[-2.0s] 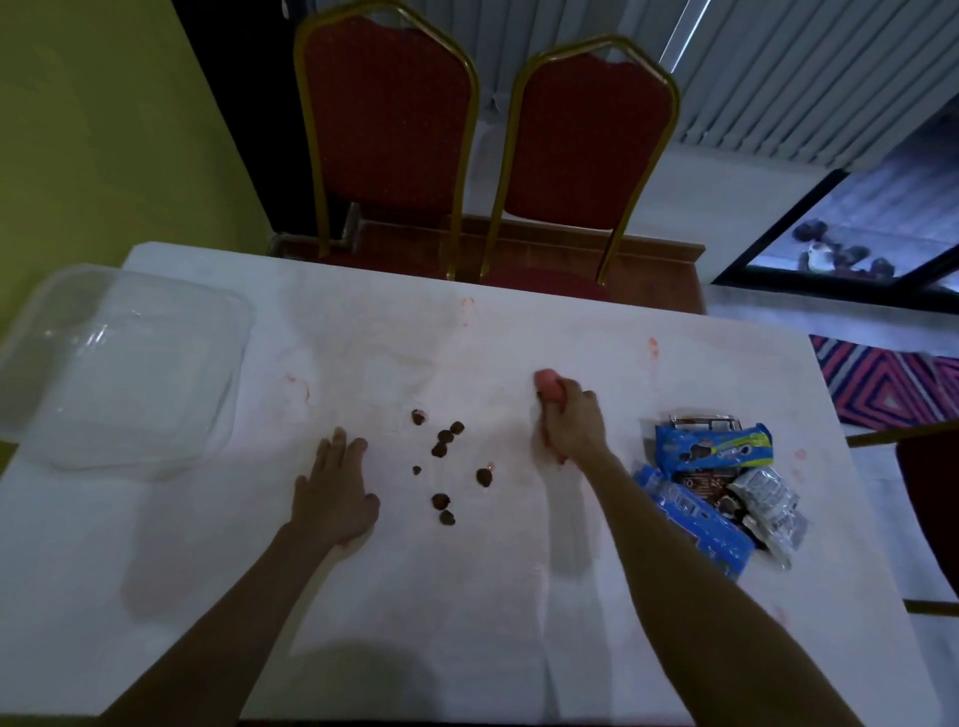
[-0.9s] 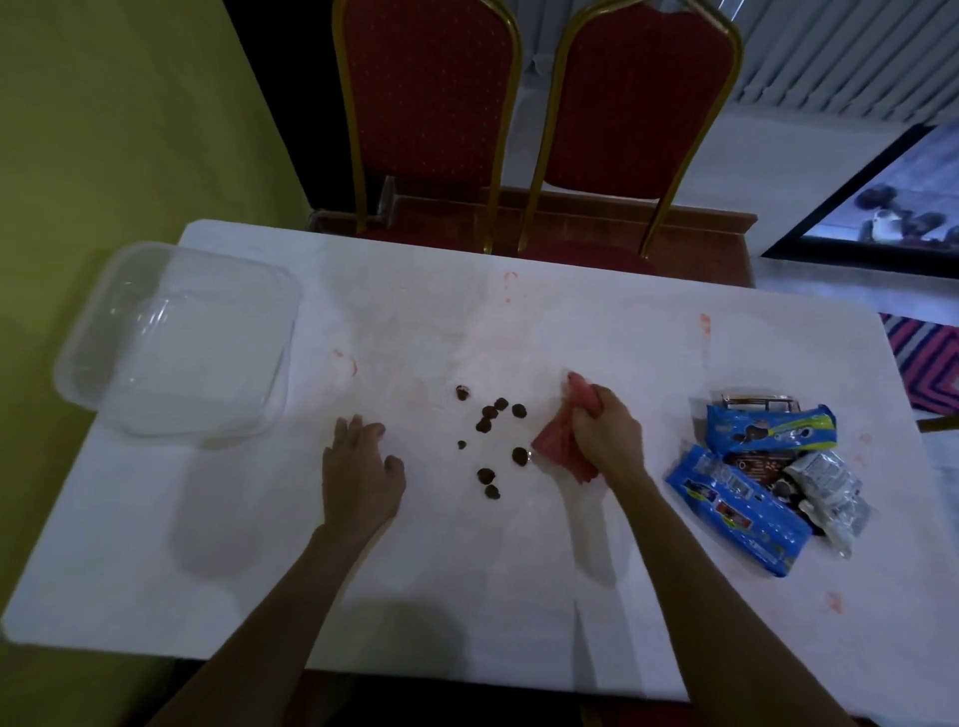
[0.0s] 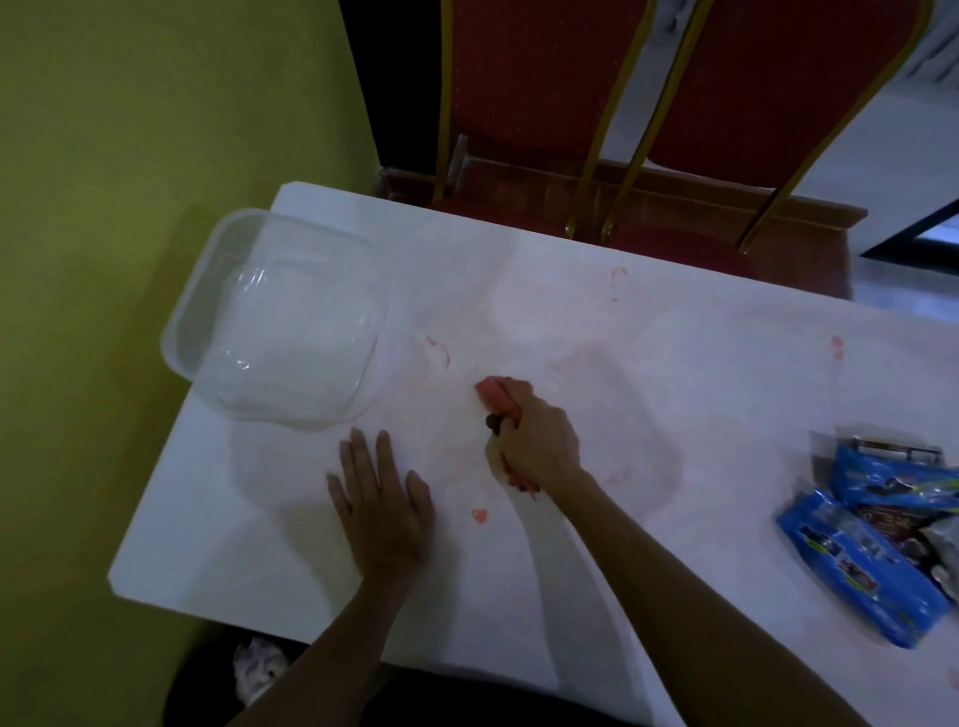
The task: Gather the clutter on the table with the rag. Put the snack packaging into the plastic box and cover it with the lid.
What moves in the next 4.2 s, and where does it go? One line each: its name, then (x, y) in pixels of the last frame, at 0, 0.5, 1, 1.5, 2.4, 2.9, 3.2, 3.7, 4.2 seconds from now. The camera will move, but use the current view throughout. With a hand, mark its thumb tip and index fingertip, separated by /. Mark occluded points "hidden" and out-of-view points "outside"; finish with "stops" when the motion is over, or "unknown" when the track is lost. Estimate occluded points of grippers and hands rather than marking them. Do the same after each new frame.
red rag: (502, 412) (624, 486) (526, 481) (510, 433) (516, 437) (552, 463) stops
bunch of small brown pieces: (494, 424) (524, 478) (492, 472) (485, 460) (456, 481) stops
clear plastic box: (288, 319) (288, 319) (288, 319) (288, 319) (288, 319) (288, 319) (288, 319) (301, 334) (402, 341)
clear plastic lid: (262, 312) (262, 312) (262, 312) (262, 312) (262, 312) (262, 312) (262, 312) (279, 342) (271, 356)
left hand: (409, 478)/(377, 440) (407, 481)/(374, 441) (403, 495)/(378, 454) (399, 545)/(379, 499) (409, 564)/(383, 514) (360, 496)/(338, 471) (294, 447)/(277, 426) (267, 425)/(251, 419) (279, 421)/(291, 412)
right hand: (514, 414)/(497, 378) (642, 459)/(623, 429) (539, 467)/(526, 438) (511, 466)/(509, 425) (521, 463)/(517, 429) (448, 423)/(447, 412) (318, 378)/(353, 400) (367, 396)/(366, 396) (480, 425)/(472, 423)

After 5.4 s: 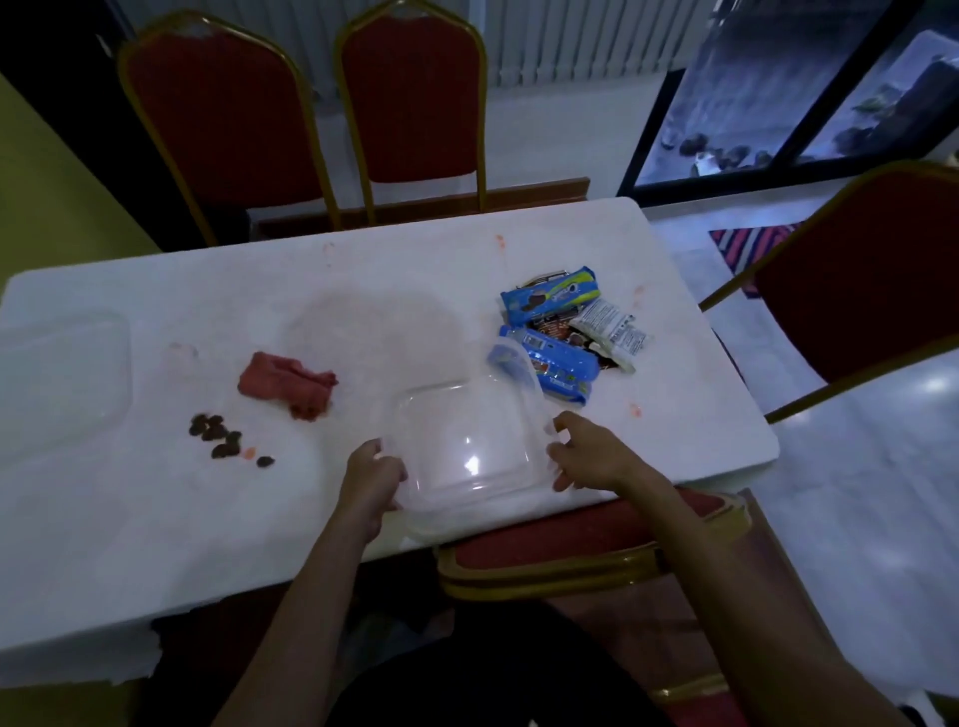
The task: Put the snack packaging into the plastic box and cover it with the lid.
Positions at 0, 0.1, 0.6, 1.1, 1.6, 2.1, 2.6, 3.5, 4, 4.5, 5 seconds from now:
blue snack pack: (547, 363) (547, 363) (530, 353) (538, 324) (445, 476) (429, 472) (492, 465) stops
blue and green snack pack: (548, 295) (548, 295) (548, 295) (548, 295) (548, 295) (548, 295) (548, 295) (506, 319) (510, 418) (514, 427) (511, 429)
left hand: (399, 477)/(408, 450) (401, 478)/(404, 445) (396, 453)/(383, 426) (395, 459)/(378, 440) (388, 448)/(394, 447) (390, 457)/(385, 439) (395, 455)/(369, 431) (457, 418)/(458, 411) (514, 413)/(499, 402) (521, 423)/(502, 449) (511, 431)/(494, 430)
right hand: (552, 447)/(548, 436) (557, 453)/(551, 439) (536, 387)/(558, 358) (541, 347)/(552, 340) (466, 495)/(451, 451) (425, 486)/(414, 454) (487, 350)/(472, 345) (523, 345)/(543, 332) (525, 412)/(542, 403) (536, 407)/(535, 405) (545, 378)/(539, 378)

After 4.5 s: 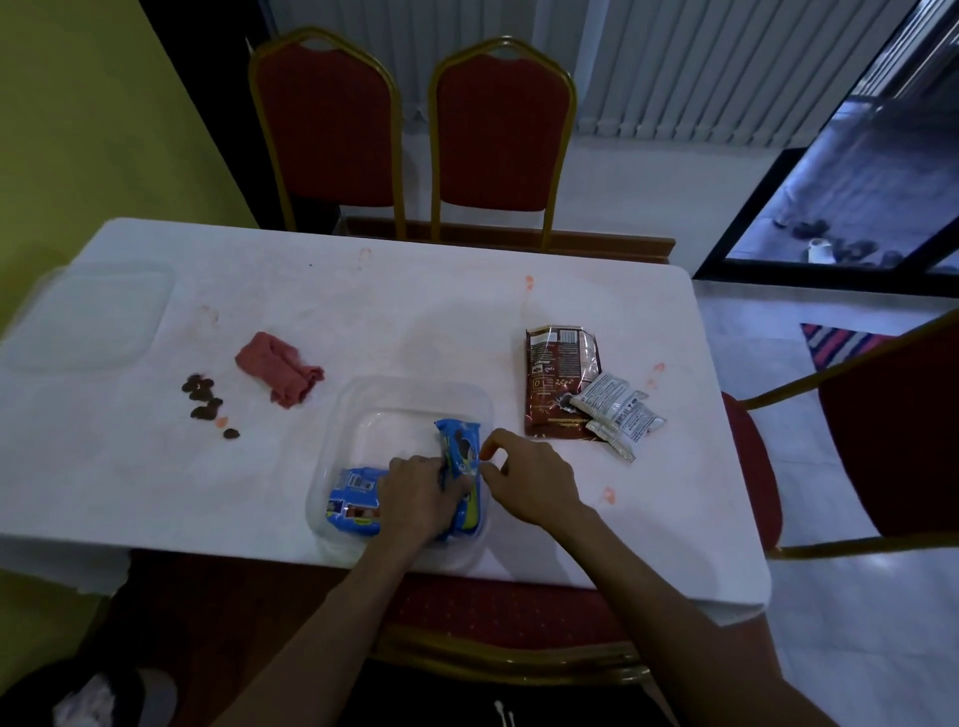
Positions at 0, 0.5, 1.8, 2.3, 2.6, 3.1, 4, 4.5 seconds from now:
blue and green snack pack: (462, 474) (461, 474) (456, 496) stops
small white snack sachets: (617, 412) (617, 412) (612, 425) (602, 385) (593, 397) (415, 418) (407, 417) (394, 429)
left hand: (469, 472)/(443, 492) (457, 477)/(444, 470) (426, 465)/(414, 433) (442, 457)/(429, 423) (462, 444)/(446, 410) (412, 443)/(390, 433) (400, 445)/(390, 406) (402, 465)/(416, 416)
right hand: (483, 460)/(485, 457) (504, 433)/(499, 431) (567, 426)/(599, 372) (617, 405)/(616, 384) (590, 386)/(592, 370) (444, 399)/(451, 401) (429, 418)/(439, 423) (429, 444)/(434, 447)

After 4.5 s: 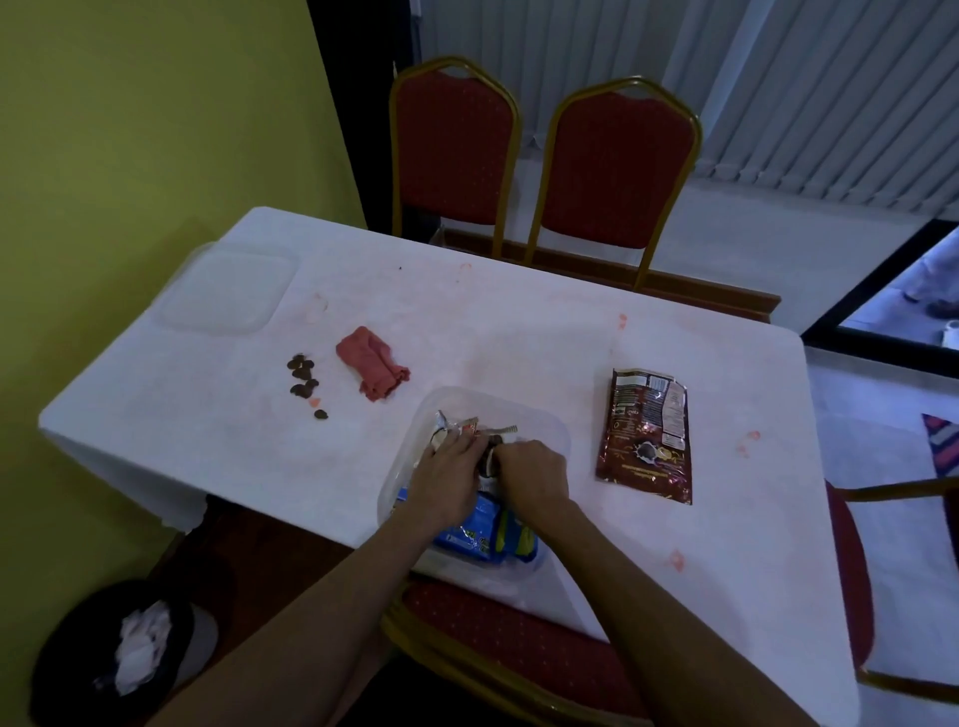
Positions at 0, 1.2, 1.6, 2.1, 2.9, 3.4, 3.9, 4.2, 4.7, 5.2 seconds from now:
clear plastic lid: (225, 288) (225, 288) (225, 288) (225, 288) (225, 288) (225, 288) (225, 288) (225, 288) (222, 287) (207, 246)
small white snack sachets: (469, 442) (465, 450) (508, 468) hidden hidden hidden hidden hidden hidden hidden
brown foil snack pouch: (646, 433) (648, 431) (661, 397) (498, 456) (485, 460) (476, 459) stops
left hand: (471, 479)/(491, 434) (537, 461)/(544, 433) (509, 417)/(513, 396) (472, 412)/(452, 404) (491, 481)/(475, 431) (409, 383)/(409, 367) (269, 335)/(268, 324) (246, 333)/(252, 327) (247, 326)/(244, 325) (145, 189)/(156, 195)
right hand: (500, 464)/(504, 468) (651, 464)/(679, 479) (681, 368)/(678, 379) (540, 434)/(545, 428) (489, 507)/(505, 449) (454, 399)/(447, 391) (300, 337)/(300, 337) (285, 353)/(285, 356) (297, 348)/(302, 343) (274, 232)/(299, 232)

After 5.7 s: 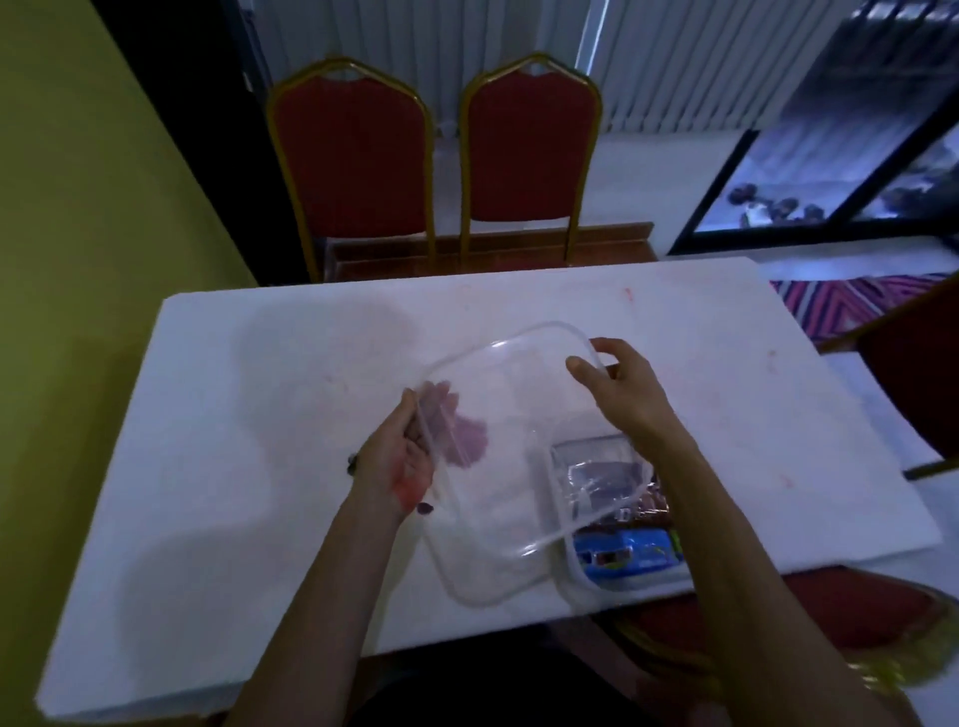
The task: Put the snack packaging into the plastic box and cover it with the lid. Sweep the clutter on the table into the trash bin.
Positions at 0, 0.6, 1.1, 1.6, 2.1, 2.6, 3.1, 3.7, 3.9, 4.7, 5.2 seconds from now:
red rag: (453, 430) (453, 430) (453, 430) (453, 430) (453, 430) (453, 430) (453, 430) (453, 430) (453, 430) (453, 430) (424, 424)
clear plastic box: (622, 507) (622, 507) (622, 507) (622, 507) (634, 503) (571, 469) (334, 408) (207, 334) (204, 323) stops
clear plastic lid: (532, 438) (647, 496) (632, 497) (632, 489) (643, 495) (576, 460) (329, 400) (201, 325) (199, 313) stops
blue snack pack: (617, 552) (617, 552) (617, 552) (617, 552) (634, 554) (566, 519) (326, 457) (198, 374) (194, 358) (205, 356) (205, 356)
blue and green snack pack: (690, 536) (690, 536) (690, 536) (690, 536) (690, 535) (635, 498) (395, 434) (259, 362) (252, 350) (250, 338) hidden
brown foil snack pouch: (610, 483) (610, 483) (610, 483) (610, 483) (631, 486) (566, 448) (332, 392) (209, 319) stops
left hand: (415, 391)/(437, 388) (565, 444)/(564, 472) (549, 461)/(540, 453) (557, 460)/(548, 472) (576, 488)/(563, 526) (495, 467)/(508, 508) (247, 414)/(243, 446) (140, 335)/(136, 361) (134, 317)/(128, 337) (159, 391)/(177, 411) (319, 512)/(303, 498)
right hand: (571, 355)/(585, 345) (684, 424)/(702, 458) (693, 437)/(696, 435) (691, 433)/(698, 448) (696, 454)/(705, 491) (636, 414)/(655, 444) (376, 355)/(406, 379) (252, 320)/(278, 328) (248, 306)/(272, 309) (314, 314)/(329, 340) (423, 436)/(426, 402)

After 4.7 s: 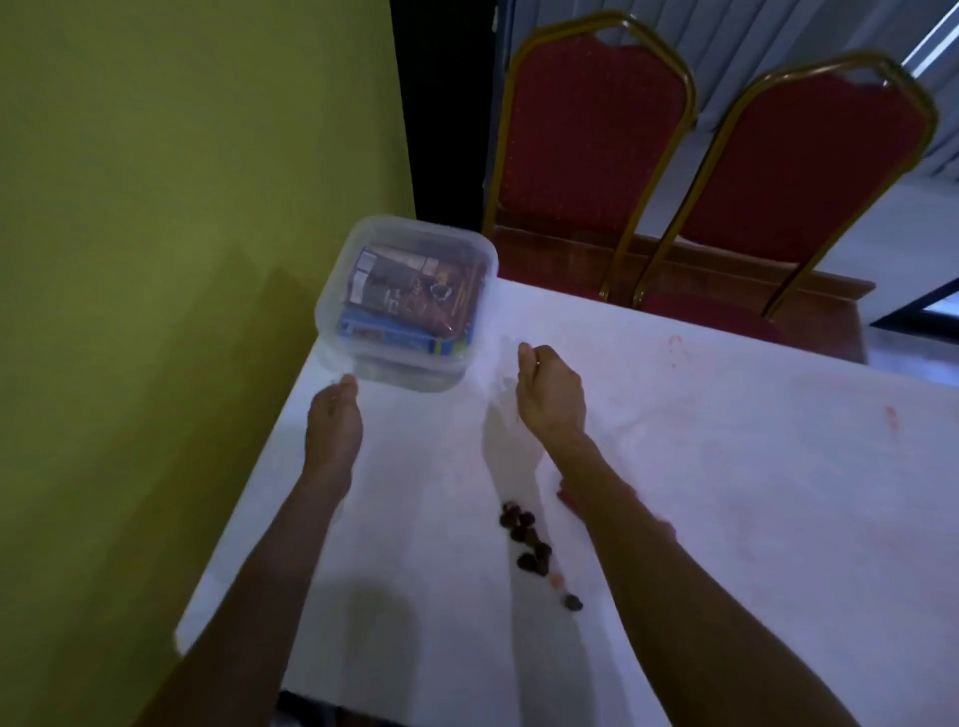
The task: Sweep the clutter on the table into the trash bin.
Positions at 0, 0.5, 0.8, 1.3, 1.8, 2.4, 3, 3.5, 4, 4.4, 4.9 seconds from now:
red rag: (614, 507) (600, 506) (633, 546) (557, 554) (565, 482) (546, 406) (419, 535) (403, 566) (337, 542) (305, 569) (375, 643)
bunch of small brown pieces: (529, 540) (529, 540) (529, 540) (522, 537) (409, 570) (409, 570) (409, 570) (380, 576) (306, 606) stops
left hand: (351, 377)/(354, 393) (470, 574)/(453, 543) (447, 623)/(421, 588) (394, 613)/(373, 584) (367, 599)/(347, 576) (367, 598)/(345, 578) (364, 603)/(345, 578) (325, 669)/(285, 606) (235, 687)/(220, 626) (232, 724)/(212, 679) outside
right hand: (527, 342)/(525, 370) (599, 525)/(609, 480) (631, 539)/(645, 502) (561, 545)/(575, 525) (562, 483)/(580, 451) (544, 406)/(549, 385) (419, 525)/(393, 511) (393, 597)/(416, 544) (341, 540)/(326, 513) (326, 573)/(291, 564) (382, 637)/(366, 599)

